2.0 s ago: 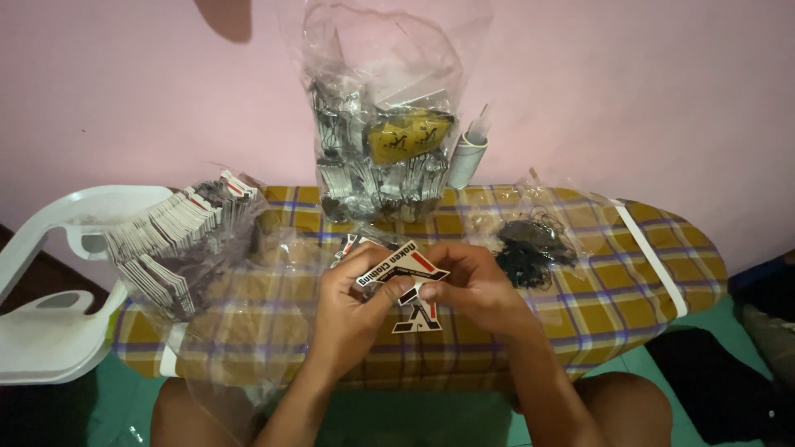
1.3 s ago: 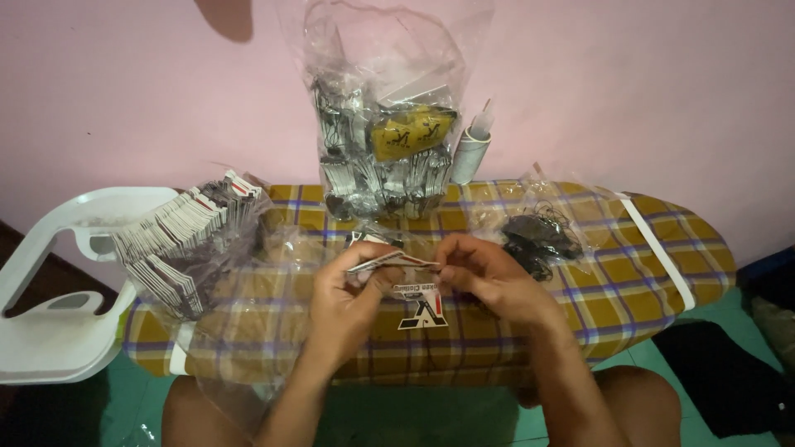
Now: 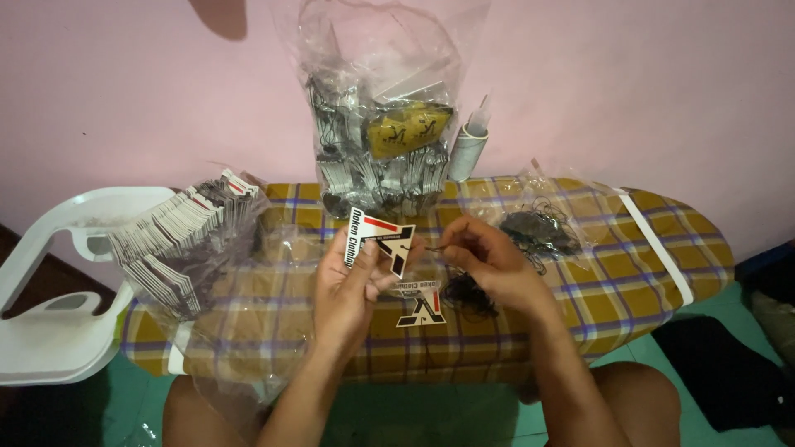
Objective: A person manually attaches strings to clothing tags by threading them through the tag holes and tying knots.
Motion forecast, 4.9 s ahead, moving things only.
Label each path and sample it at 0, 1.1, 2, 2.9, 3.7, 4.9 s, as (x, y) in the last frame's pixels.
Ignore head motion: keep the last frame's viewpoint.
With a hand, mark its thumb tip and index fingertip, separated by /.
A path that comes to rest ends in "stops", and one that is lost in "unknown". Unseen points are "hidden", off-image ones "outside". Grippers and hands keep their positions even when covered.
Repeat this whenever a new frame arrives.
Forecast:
X-shaped clothing tag: (379, 240) (316, 239) (326, 238) (441, 283) (420, 297) (424, 301)
bunch of black strings: (471, 293) (497, 259) (518, 239) stops
black tag string: (431, 250) hidden (378, 258) (441, 333) (419, 343) (420, 345)
left hand: (361, 248)/(366, 232) (314, 248)/(315, 228) (319, 246)/(318, 232) (445, 350)/(438, 353) (433, 364)/(408, 374) (362, 264)/(348, 231)
right hand: (444, 251)/(442, 246) (510, 257)/(487, 233) (414, 285)/(372, 266) (451, 278)/(445, 255) (417, 292)/(427, 285) (378, 262)/(376, 256)

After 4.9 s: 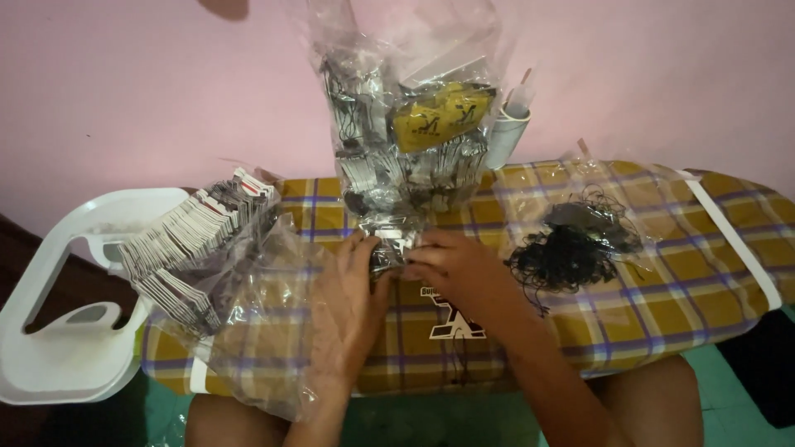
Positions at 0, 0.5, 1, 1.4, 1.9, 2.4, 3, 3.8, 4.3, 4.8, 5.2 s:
X-shaped clothing tag: (391, 246) (457, 209) (434, 268) (422, 259) (441, 263) (452, 265) (447, 265) (472, 280) (464, 287) (466, 286) (452, 297)
bunch of black strings: (559, 258) (559, 258) (559, 258) (559, 258) (560, 267) (564, 283) (593, 256) stops
black tag string: hidden hidden hidden hidden hidden (508, 258) (476, 255) (490, 272) (493, 274) (497, 277) (491, 301)
left hand: (390, 272)/(374, 236) (387, 269)/(368, 232) (446, 294)/(436, 296) (443, 279)/(442, 281) (451, 276)/(463, 273) (460, 281)/(466, 286) (458, 284)/(460, 287) (447, 304)/(460, 271) (454, 293)/(457, 290) (466, 300)/(468, 281) (461, 299)/(477, 305)
right hand: (408, 271)/(405, 262) (496, 208)/(491, 202) (490, 256)/(480, 225) (556, 302)/(543, 305) (544, 301)/(546, 311) (518, 261)/(506, 245) (477, 258)/(464, 248) (495, 274)/(473, 261) (487, 289)/(476, 269) (489, 280)/(488, 286) (489, 309)/(487, 302)

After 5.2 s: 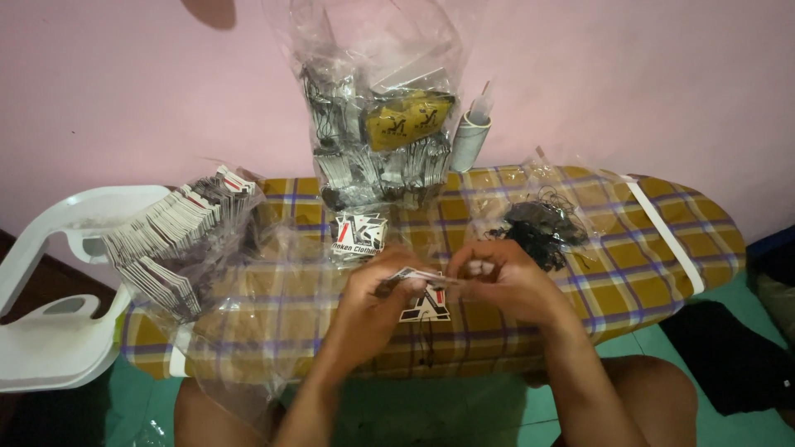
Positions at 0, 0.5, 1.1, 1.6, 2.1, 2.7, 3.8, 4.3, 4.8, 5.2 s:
X-shaped clothing tag: (416, 277) (429, 281) (408, 260) (390, 252) (388, 269) (375, 267) (386, 270) (416, 288) (420, 295) (425, 294)
bunch of black strings: (533, 240) (533, 240) (476, 287) (478, 285) (475, 286) (502, 265) (528, 244) stops
black tag string: (452, 282) (456, 288) (457, 266) (449, 262) (441, 261) (448, 261) (430, 281) (428, 341) stops
left hand: (423, 276)/(438, 282) (422, 275)/(441, 273) (399, 262)/(412, 260) (389, 249)/(379, 235) (381, 259)/(376, 260) (376, 254)/(371, 252) (393, 266)/(388, 256) (425, 286)/(429, 263) (422, 295)/(423, 269) (433, 269)/(425, 267)
right hand: (450, 289)/(448, 283) (453, 288)/(457, 287) (471, 273)/(472, 268) (477, 276)/(476, 268) (459, 263)/(459, 257) (497, 272)/(480, 262) (442, 300)/(431, 290) (433, 367)/(435, 370) (437, 373)/(448, 379) (489, 323)/(484, 317)

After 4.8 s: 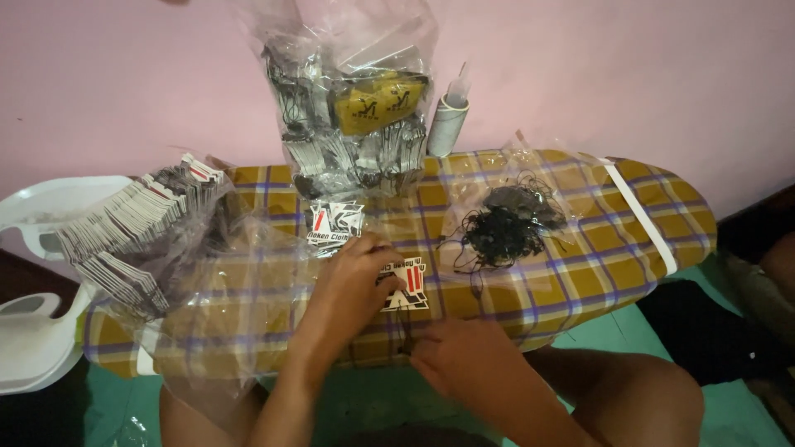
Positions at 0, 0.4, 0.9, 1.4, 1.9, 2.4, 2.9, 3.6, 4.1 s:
X-shaped clothing tag: (335, 222) (335, 222) (335, 222) (335, 222) (350, 223) (347, 227) (348, 225) (376, 245) (372, 237)
black tag string: hidden hidden hidden hidden hidden hidden (457, 235) (460, 233) (498, 190)
left hand: (401, 283)/(401, 256) (410, 256)/(403, 254) (364, 216)/(353, 229) (349, 236)/(325, 214) (361, 238)/(337, 231) (354, 244)/(343, 230) (359, 227)/(358, 217) (382, 260)/(384, 250) (374, 247)/(379, 239)
right hand: (416, 360)/(428, 365) (468, 309)/(464, 303) (438, 240)/(446, 245) (467, 241)/(461, 234) (481, 238)/(473, 230) (451, 247)/(456, 242) (460, 243)/(458, 240) (461, 233)/(455, 231) (507, 188)/(500, 195)

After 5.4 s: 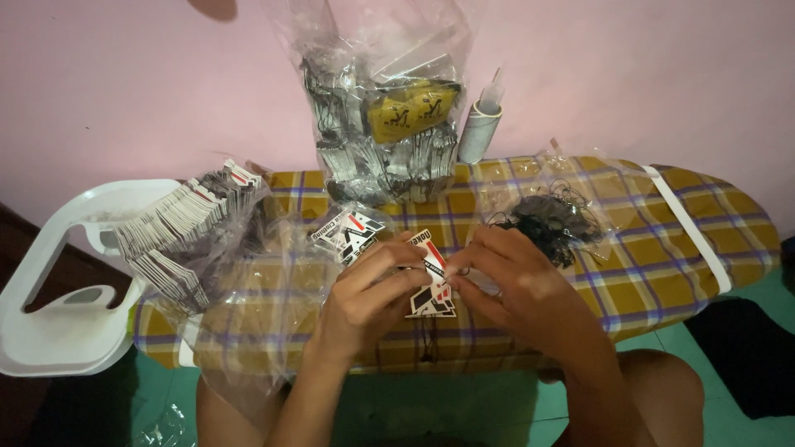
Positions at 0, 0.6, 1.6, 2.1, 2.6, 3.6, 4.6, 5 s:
X-shaped clothing tag: (425, 263) (425, 266) (422, 275) (420, 263) (426, 267) (433, 270) (428, 292) (428, 292)
black tag string: (446, 271) (441, 275) (445, 260) (442, 253) (452, 253) (477, 301) (433, 338) (429, 344)
left hand: (425, 268)/(430, 283) (429, 271)/(430, 283) (437, 268)/(440, 270) (427, 269)/(433, 253) (436, 279)/(435, 256) (412, 271)/(436, 276) (385, 312)/(419, 299) (381, 320)/(417, 303)
right hand: (445, 283)/(449, 271) (443, 276)/(443, 270) (446, 262)/(447, 257) (449, 251)/(451, 257) (464, 236)/(464, 249) (497, 352)/(486, 349) (462, 382)/(471, 387) (446, 438)/(465, 438)

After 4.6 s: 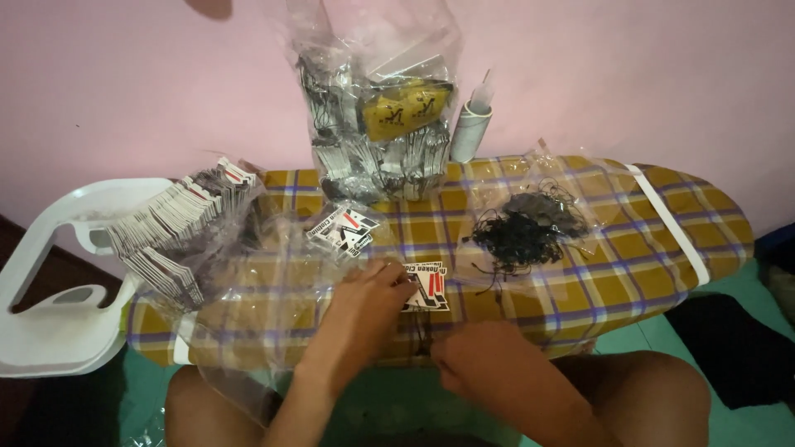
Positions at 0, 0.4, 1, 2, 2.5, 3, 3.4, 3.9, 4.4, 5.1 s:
X-shaped clothing tag: (343, 230) (343, 230) (348, 223) (344, 223) (345, 227) (333, 221) (333, 231) (342, 244) (336, 249) (407, 246)
small stack of clothing tags: (344, 235) (344, 235) (344, 235) (346, 228) (347, 232) (338, 228) (337, 236) (348, 262) (350, 250) (350, 250)
left hand: (379, 306)/(412, 292) (375, 314)/(410, 297) (348, 252)/(367, 259) (357, 243)/(358, 249) (351, 264)/(340, 256) (344, 251)/(345, 240) (342, 251)/(344, 245) (342, 253)/(355, 250) (343, 245)/(327, 240) (402, 271)/(407, 239)
right hand: (454, 373)/(464, 377) (440, 426)/(459, 426) (484, 276)/(484, 269) (420, 311)/(421, 275) (506, 243)/(500, 232) (475, 267)/(473, 266) (472, 262)/(474, 261) (482, 241)/(482, 230) (471, 249)/(470, 242) (425, 250)/(418, 244)

